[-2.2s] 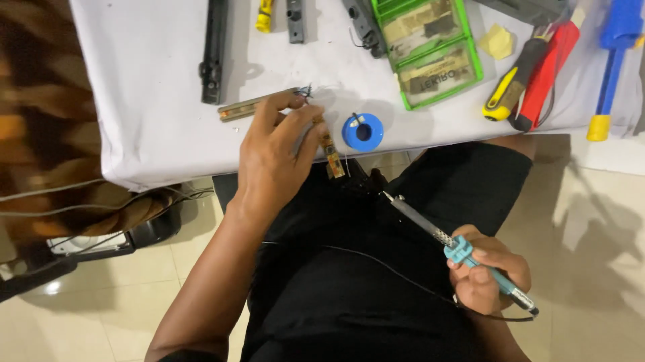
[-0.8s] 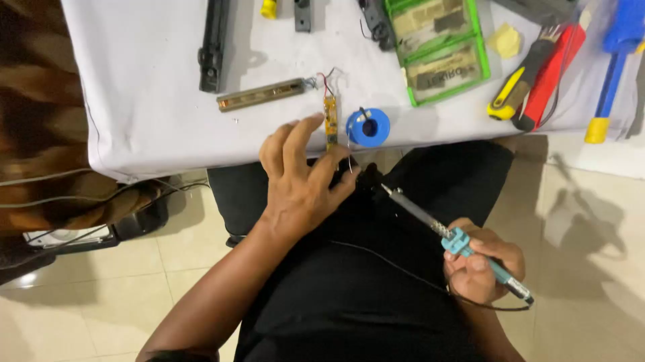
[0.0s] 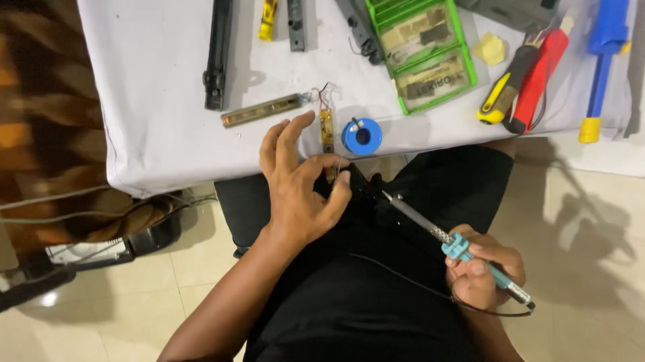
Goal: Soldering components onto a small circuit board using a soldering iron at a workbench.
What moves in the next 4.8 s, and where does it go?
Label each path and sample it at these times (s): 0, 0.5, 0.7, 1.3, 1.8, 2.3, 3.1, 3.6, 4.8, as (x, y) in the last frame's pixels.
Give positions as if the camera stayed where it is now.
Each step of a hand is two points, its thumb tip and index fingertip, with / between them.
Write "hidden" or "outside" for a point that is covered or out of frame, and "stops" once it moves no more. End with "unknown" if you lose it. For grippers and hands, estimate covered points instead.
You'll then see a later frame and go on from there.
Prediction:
teal-handled soldering iron: (456, 247) (459, 249) (458, 250) (459, 253) (447, 251) (464, 246) (441, 236) (429, 228) (423, 226)
small orange circuit board with wires: (328, 143) (328, 143) (328, 143) (328, 143) (326, 164) (321, 162) (327, 169) (326, 168) (322, 164)
long grey-brown metallic strip: (262, 110) (262, 110) (262, 110) (264, 112) (237, 127) (231, 129) (237, 128) stops
left hand: (344, 172)/(344, 163) (345, 176)/(352, 171) (347, 168)/(341, 180) (292, 135)/(341, 130) (320, 153)/(321, 148) (316, 161)/(326, 150) (329, 167)/(336, 158) (324, 168)/(334, 160) (319, 161)/(330, 158)
right hand: (477, 263)/(474, 251) (480, 266)/(476, 255) (478, 264)/(475, 254) (480, 267)/(476, 253) (474, 271)/(472, 259) (487, 261)/(484, 248) (461, 248)/(457, 237) (447, 239)/(443, 228) (441, 238)/(437, 227)

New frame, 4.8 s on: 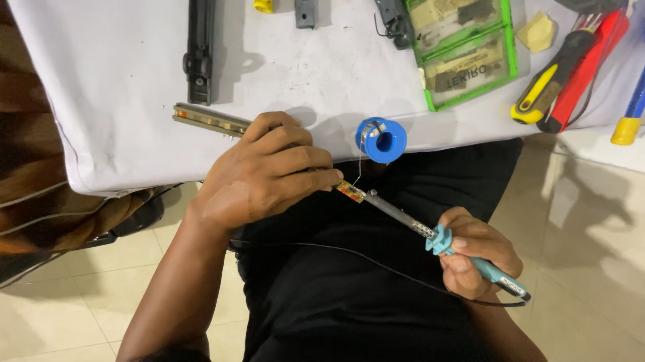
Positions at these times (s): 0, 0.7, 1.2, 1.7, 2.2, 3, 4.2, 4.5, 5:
left hand: (329, 176)/(342, 171) (328, 168)/(346, 170) (325, 166)/(343, 169) (323, 168)/(342, 170) (325, 165)/(343, 168) (327, 173)/(339, 167) (323, 169)/(338, 165) (322, 168)/(337, 166) (326, 163)/(339, 164)

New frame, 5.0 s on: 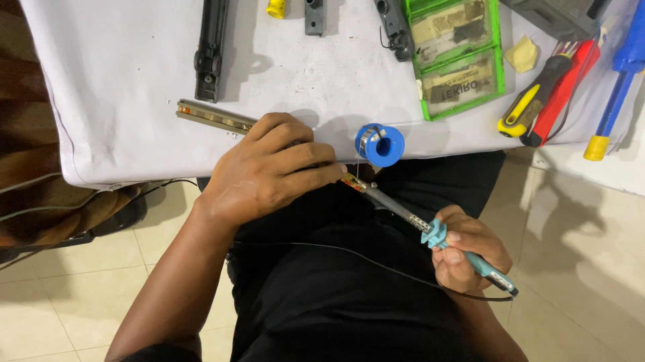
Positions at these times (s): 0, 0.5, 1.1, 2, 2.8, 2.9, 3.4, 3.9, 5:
teal-handled soldering iron: (434, 234) (435, 233) (437, 231) (437, 230) (444, 233) (442, 232) (436, 227) (442, 233) (457, 237)
left hand: (331, 162)/(344, 164) (331, 160)/(347, 163) (334, 159)/(347, 163) (331, 159)/(345, 162) (334, 164)/(346, 161) (334, 165)/(345, 160) (332, 163)/(343, 161) (334, 168)/(343, 163) (325, 174)/(338, 166)
right hand: (454, 249)/(451, 239) (453, 246)/(451, 238) (456, 246)/(453, 238) (455, 244)/(452, 235) (461, 248)/(462, 239) (459, 246)/(458, 237) (455, 240)/(453, 233) (461, 244)/(459, 238) (478, 253)/(479, 243)

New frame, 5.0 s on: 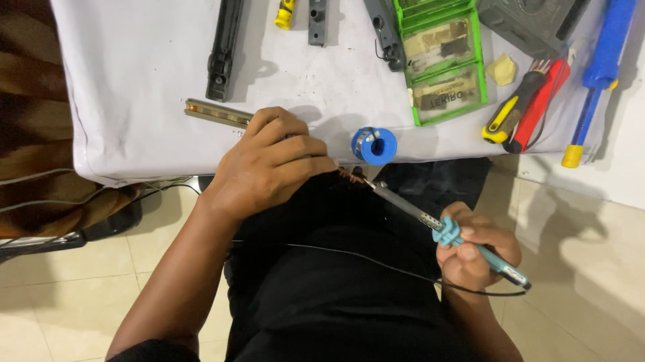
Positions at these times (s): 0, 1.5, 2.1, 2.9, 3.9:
teal-handled soldering iron: (446, 232) (480, 198) (436, 117) (455, 157) (451, 243)
small orange circuit board with wires: (336, 168) (298, 154) (333, 123) (307, 179) (329, 183)
left hand: (325, 165)/(336, 159) (329, 174)/(309, 165) (358, 160)/(329, 153) (311, 200)/(295, 177) (320, 171)/(328, 174)
right hand: (465, 246)/(467, 237) (449, 230)/(459, 218) (372, 162)/(413, 149) (410, 193)/(434, 184) (469, 255)/(468, 245)

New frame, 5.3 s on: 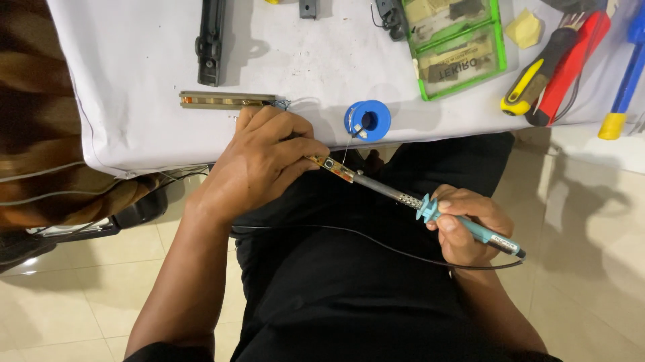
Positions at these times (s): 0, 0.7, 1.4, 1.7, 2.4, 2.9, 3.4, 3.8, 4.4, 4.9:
teal-handled soldering iron: (429, 209) (429, 206) (435, 201) (435, 198) (441, 197) (443, 198) (440, 196) stops
right hand: (443, 217)/(444, 208) (444, 215)/(443, 206) (449, 207)/(449, 201) (450, 204)/(451, 198) (455, 201)/(455, 196) stops

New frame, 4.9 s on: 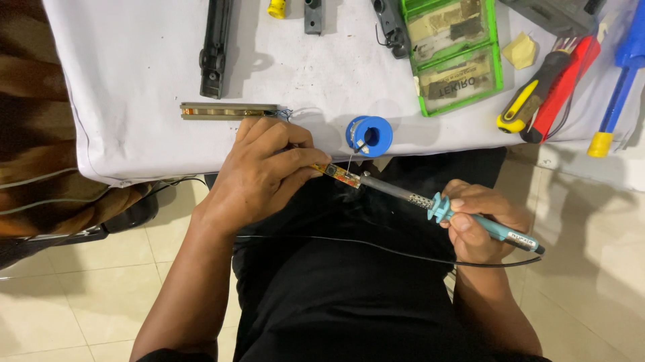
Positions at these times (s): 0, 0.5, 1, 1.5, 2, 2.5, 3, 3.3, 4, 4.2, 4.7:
teal-handled soldering iron: (441, 208) (441, 210) (438, 211) (434, 211) (452, 195) (540, 177) (525, 196) (454, 244) (486, 250) (487, 248) (487, 239)
small orange circuit board with wires: (331, 170) (327, 173) (326, 172) (311, 179) (287, 199) (559, 193) (401, 136) (300, 153) (323, 109) (308, 104) (308, 104)
blue spool of solder wire: (369, 136) (369, 136) (369, 136) (369, 136) (369, 136) (369, 136) (369, 136) (369, 136) (369, 136) (369, 136) (387, 137)
left hand: (319, 164)/(327, 158) (316, 164)/(325, 159) (318, 165)/(325, 159) (305, 165)/(316, 158) (294, 140)/(301, 130) (400, 94)/(420, 81) (329, 97)/(336, 83) (275, 123)/(284, 110) (325, 123)/(340, 98) (319, 125)/(326, 109) (373, 143)/(377, 125)
right hand: (456, 217)/(457, 210) (455, 217)/(456, 210) (453, 217)/(453, 212) (450, 218)/(450, 213) (473, 209)/(472, 194) (564, 197)/(565, 180) (546, 211)/(545, 197) (470, 256)/(471, 248) (502, 265)/(502, 256) (505, 263)/(504, 255) (505, 255)/(504, 246)

